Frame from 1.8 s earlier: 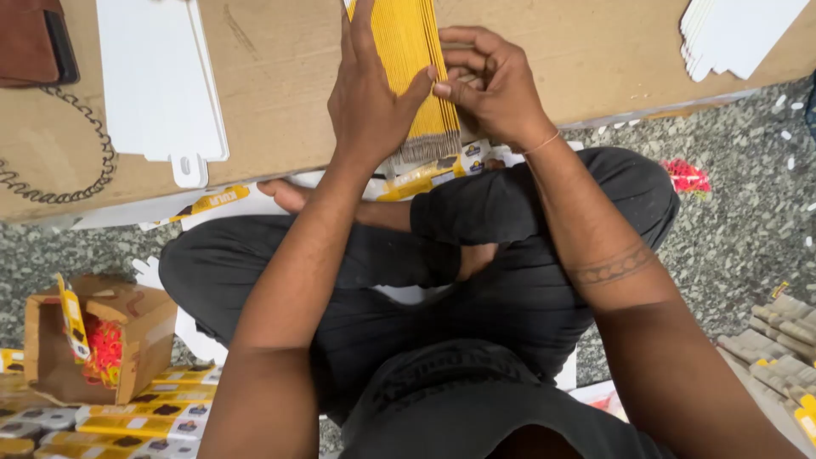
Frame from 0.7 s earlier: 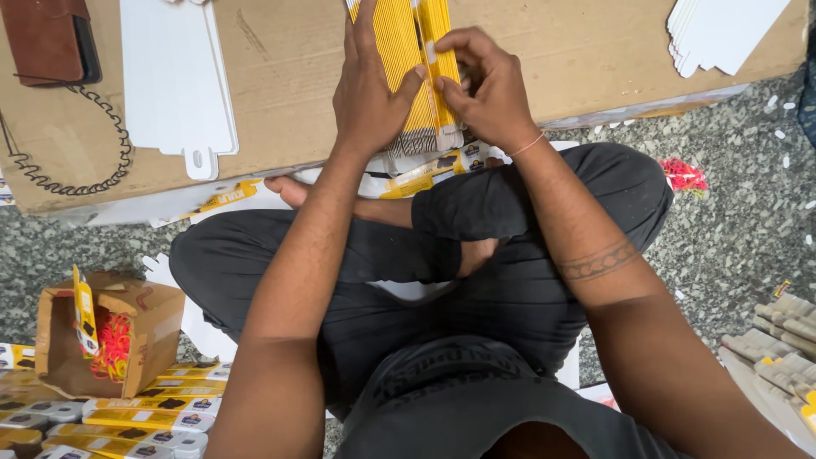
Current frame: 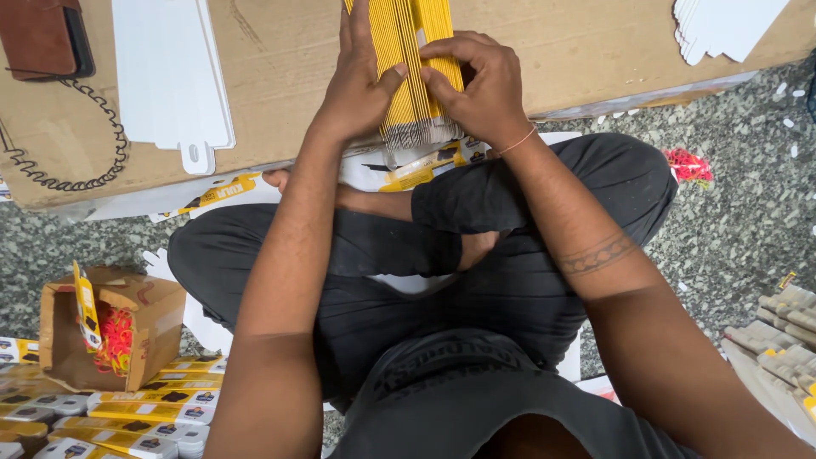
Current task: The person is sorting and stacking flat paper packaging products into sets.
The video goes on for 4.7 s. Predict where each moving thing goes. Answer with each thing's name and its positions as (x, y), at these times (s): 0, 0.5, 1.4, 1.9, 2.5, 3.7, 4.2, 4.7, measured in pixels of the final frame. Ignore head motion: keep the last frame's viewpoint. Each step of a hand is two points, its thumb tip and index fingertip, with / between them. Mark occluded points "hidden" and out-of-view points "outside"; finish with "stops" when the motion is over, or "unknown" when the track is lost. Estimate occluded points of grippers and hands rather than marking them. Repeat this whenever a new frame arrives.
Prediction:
thick stack of flat yellow-and-white cartons: (411, 51) (409, 49) (413, 49) (415, 45) (414, 49) outside outside outside
single flat yellow kulfi carton: (87, 306) (87, 306) (87, 306) (87, 306) (87, 306) (87, 306) (87, 306) outside
left hand: (402, 67)/outside (397, 69)/outside (391, 75)/outside (386, 78)/outside (384, 85)/outside outside outside outside
right hand: (428, 70)/(426, 51) (420, 72)/(421, 51) (406, 84)/(416, 53) (398, 85)/(412, 53) (391, 92)/(406, 57) (415, 20)/outside (475, 25)/(485, 10) (457, 29)/outside

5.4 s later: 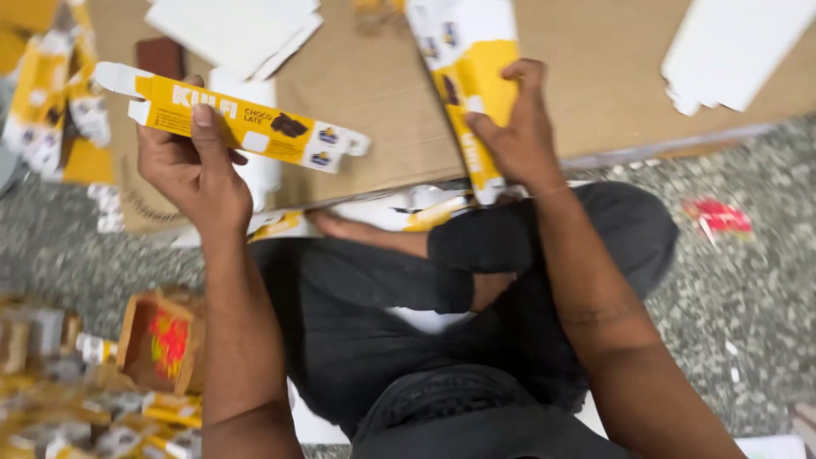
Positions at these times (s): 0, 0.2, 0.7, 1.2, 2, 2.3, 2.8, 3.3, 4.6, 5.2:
thick stack of flat yellow-and-white cartons: (482, 83) (474, 91) (470, 90) (462, 87) (504, 55) (464, 66) (464, 67) (483, 63) (455, 72) (457, 71)
single flat yellow kulfi carton: (232, 120) (316, 123) (426, 124) hidden hidden hidden hidden hidden hidden hidden
smaller stack of flat yellow-and-white cartons: (379, 13) (379, 13) (379, 13) (368, 2) (407, 137) (414, 105) (413, 101) (364, 80) (405, 110) (401, 110)
left hand: (200, 110)/(196, 97) (304, 131)/(324, 108) (427, 148)/(389, 93) (389, 39)/(344, 5) (388, 121)/(400, 97) (389, 91)/(392, 52) (451, 100)/(368, 53) (372, 105)/(345, 49) (413, 99)/(360, 76) (408, 97)/(365, 75)
right hand: (474, 116)/(508, 71) (469, 119)/(505, 75) (453, 129)/(486, 77) (451, 131)/(476, 78) (482, 97)/(510, 44) (452, 115)/(448, 95) (442, 118)/(442, 94) (464, 112)/(454, 92) (424, 130)/(434, 105) (426, 125)/(433, 99)

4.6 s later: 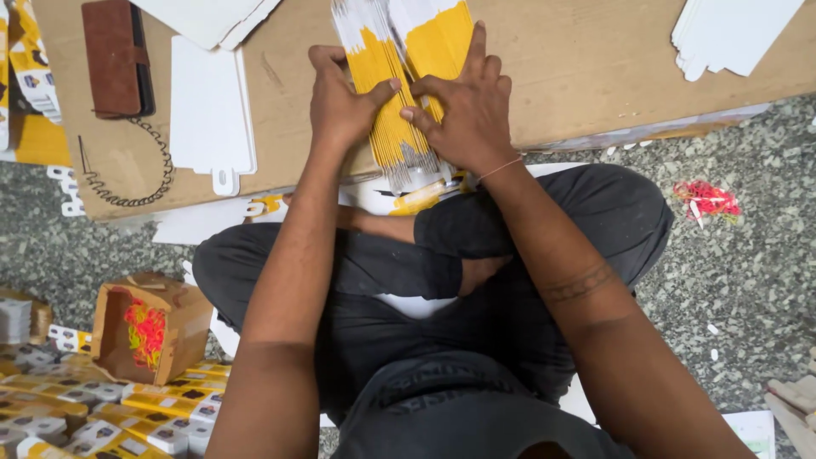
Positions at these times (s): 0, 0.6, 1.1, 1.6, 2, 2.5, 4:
thick stack of flat yellow-and-white cartons: (440, 54) (441, 53) (433, 58) (433, 61) (433, 67) (429, 64) (361, 114)
smaller stack of flat yellow-and-white cartons: (386, 96) (382, 96) (381, 97) (380, 110) (362, 134) (172, 292) hidden
left hand: (395, 82)/(339, 55) (390, 79)/(343, 55) (391, 79)/(343, 55) (408, 81)/(345, 53) (369, 86)/(329, 55) (191, 291)/(154, 263) (341, 179)/(305, 110)
right hand: (406, 115)/(417, 89) (409, 111)/(417, 83) (402, 107)/(408, 87) (414, 111)/(407, 83) (421, 123)/(431, 64) (430, 123)/(436, 60) (406, 153)/(389, 76)

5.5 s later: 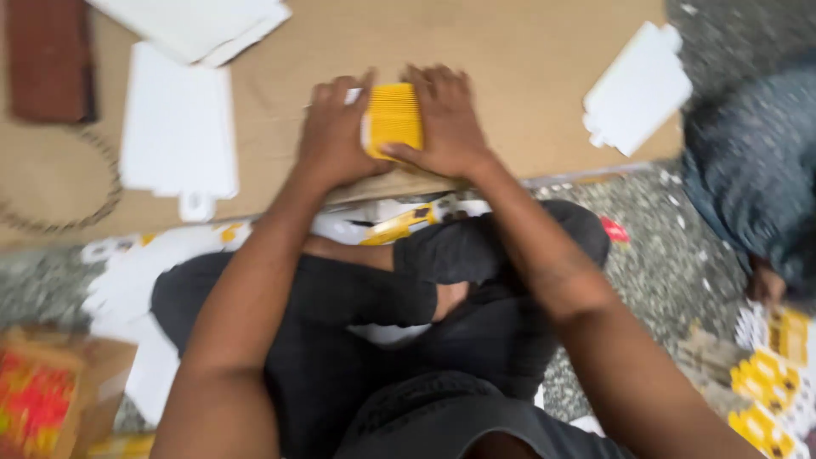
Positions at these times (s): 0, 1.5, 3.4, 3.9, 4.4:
thick stack of flat yellow-and-white cartons: (393, 120) (364, 136) (305, 209) (330, 186) (341, 134)
right hand: (389, 158)/(412, 74) (371, 177)/(386, 130) (286, 168)/(275, 135) (317, 226)/(314, 147) (349, 179)/(341, 136)

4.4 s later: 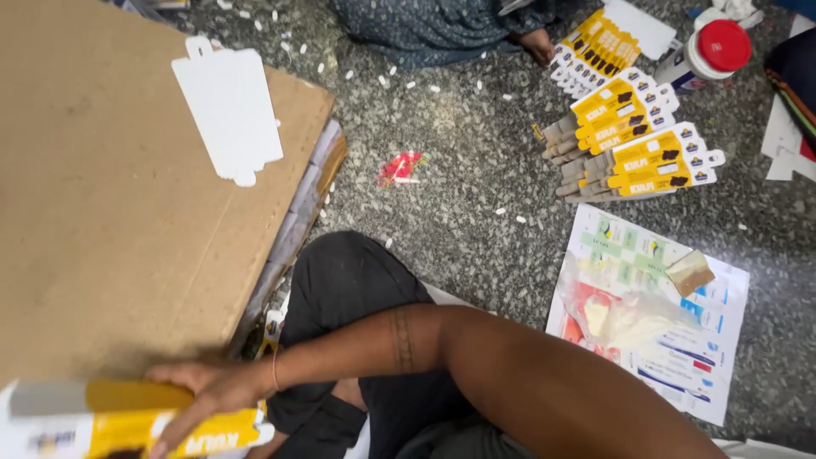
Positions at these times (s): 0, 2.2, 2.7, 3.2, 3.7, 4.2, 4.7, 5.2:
thick stack of flat yellow-and-white cartons: (127, 423) (227, 436) (308, 394) (322, 314) (357, 237) (346, 297) (365, 258) (320, 302)
red rubber band: hidden hidden hidden hidden (363, 291) (304, 282) (296, 278) (290, 274)
right hand: (169, 440)/(144, 408) (239, 458)/(177, 439) (349, 405)/(294, 393) (385, 323)/(327, 270) (399, 262)/(370, 201) (399, 292)/(352, 242) (402, 280)/(365, 227) (376, 309)/(343, 267)

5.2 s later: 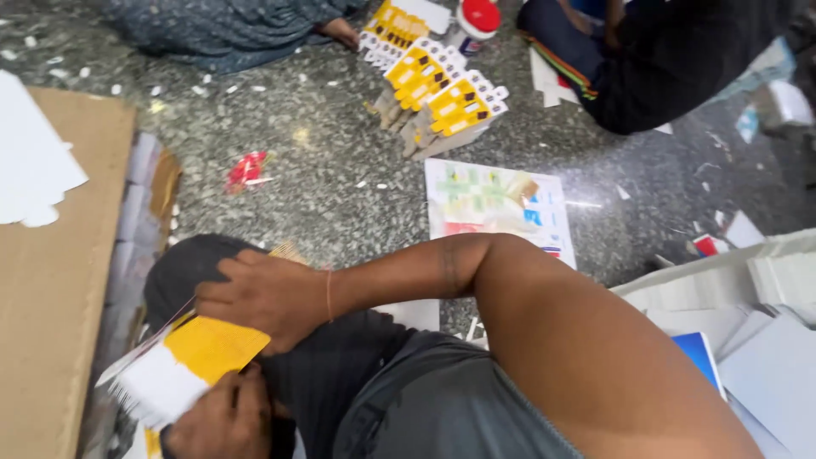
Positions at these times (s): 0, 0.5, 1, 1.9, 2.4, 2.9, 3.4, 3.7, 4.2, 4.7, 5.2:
thick stack of flat yellow-and-white cartons: (198, 357) (263, 329) (264, 330) (258, 323) (225, 298) outside outside outside outside outside outside
red rubber band: (153, 338) hidden hidden (290, 347) (270, 306) hidden hidden hidden hidden hidden hidden
left hand: (257, 368)/(249, 365) (279, 347)/(208, 316) (269, 353)/(225, 323) (266, 352)/(224, 309) (249, 329)/(203, 282) outside outside outside outside outside outside
right hand: (262, 343)/(211, 309) (284, 344)/(230, 302) (307, 334)/(301, 306) (322, 319)/(310, 325) (317, 286)/(298, 286) (284, 318)/(263, 313) (217, 214)/(195, 227) (223, 198)/(206, 213) (344, 171)/(324, 176) (412, 159)/(401, 160) (226, 156)/(227, 164)

